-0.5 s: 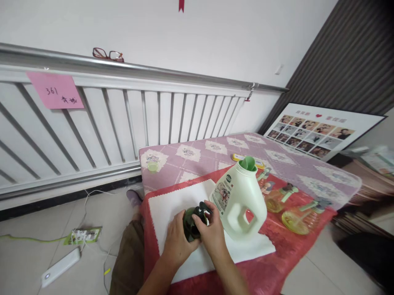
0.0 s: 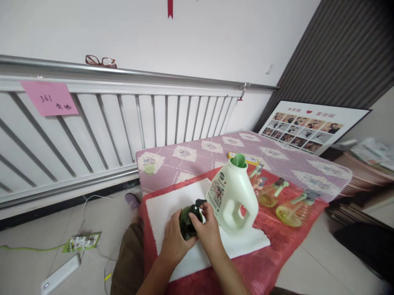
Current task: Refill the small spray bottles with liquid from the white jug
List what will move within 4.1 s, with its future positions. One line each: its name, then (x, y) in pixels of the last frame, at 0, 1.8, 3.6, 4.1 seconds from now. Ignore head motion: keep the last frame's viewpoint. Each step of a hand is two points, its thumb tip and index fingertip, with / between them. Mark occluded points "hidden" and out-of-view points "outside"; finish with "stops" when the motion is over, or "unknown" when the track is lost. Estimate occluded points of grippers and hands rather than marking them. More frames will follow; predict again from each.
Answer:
black pump head: (197, 209) (162, 202) stops
right hand: (192, 212)/(197, 202) (182, 207)/(177, 196) unknown

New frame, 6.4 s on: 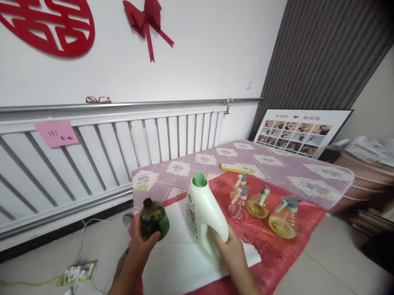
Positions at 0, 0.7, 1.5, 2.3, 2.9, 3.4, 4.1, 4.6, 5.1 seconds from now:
dark green bottle: (154, 220) (176, 184) (182, 177) (183, 174) (184, 172) stops
left hand: (158, 227)/(146, 210) (176, 197)/(168, 168) (172, 187)/(181, 160) (171, 182)/(185, 160) (171, 179)/(187, 160) (172, 178)/(188, 160) (173, 176)/(190, 160) stops
right hand: (213, 227)/(213, 223) (215, 239)/(212, 230) (216, 238)/(211, 229) stops

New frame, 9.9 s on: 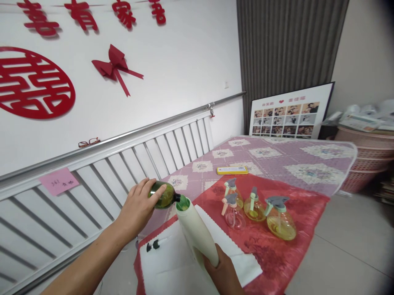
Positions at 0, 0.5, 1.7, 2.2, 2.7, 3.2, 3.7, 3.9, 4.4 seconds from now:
left hand: (148, 200)/(164, 186) (147, 200)/(164, 186) (147, 199)/(165, 186) (147, 197)/(166, 186) (149, 197)/(167, 185) (152, 197)/(170, 185) (151, 197)/(171, 186) (151, 195)/(172, 185) (158, 195)/(176, 184)

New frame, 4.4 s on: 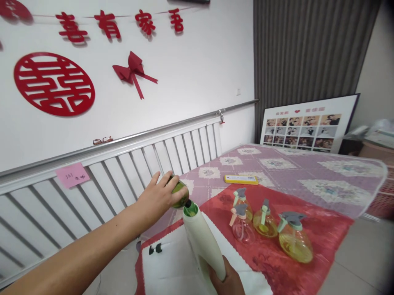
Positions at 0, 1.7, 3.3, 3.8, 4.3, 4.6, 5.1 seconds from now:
dark green bottle: (178, 194) (163, 230) (150, 230) (155, 239) stops
black pump head: (156, 248) (156, 248) (156, 248) (156, 248) (156, 248) (150, 257) (151, 263)
white jug with green spout: (204, 246) hidden (193, 246) (193, 244) (196, 246) stops
left hand: (167, 198)/(185, 188) (168, 246)/(156, 215) (156, 236)/(144, 224) (160, 246)/(148, 233) (158, 245)/(143, 232) (154, 258)/(150, 249) (152, 267)/(156, 261)

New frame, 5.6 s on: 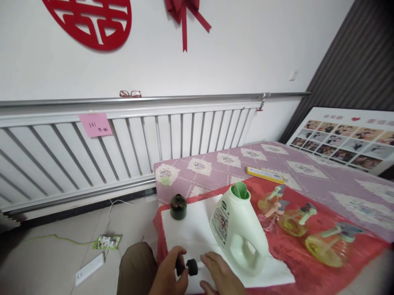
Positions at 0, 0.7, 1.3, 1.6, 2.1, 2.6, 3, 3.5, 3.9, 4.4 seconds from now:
dark green bottle: (179, 207) (179, 204) (194, 248) (194, 251) (193, 251) stops
black pump head: (188, 266) (217, 246) (223, 220) (204, 221) (199, 228) (193, 234) (193, 237) (193, 237) (196, 243) (199, 243)
left hand: (184, 269)/(187, 253) (184, 211)/(173, 194) (196, 266)/(184, 232) stops
right hand: (207, 279)/(194, 256) (214, 251)/(215, 237) (219, 228)/(221, 214) (203, 229)/(206, 215) (198, 238)/(198, 226) (195, 244)/(192, 232) (193, 247)/(193, 234) (193, 245)/(192, 237) (192, 251)/(199, 230) (196, 249)/(192, 229)

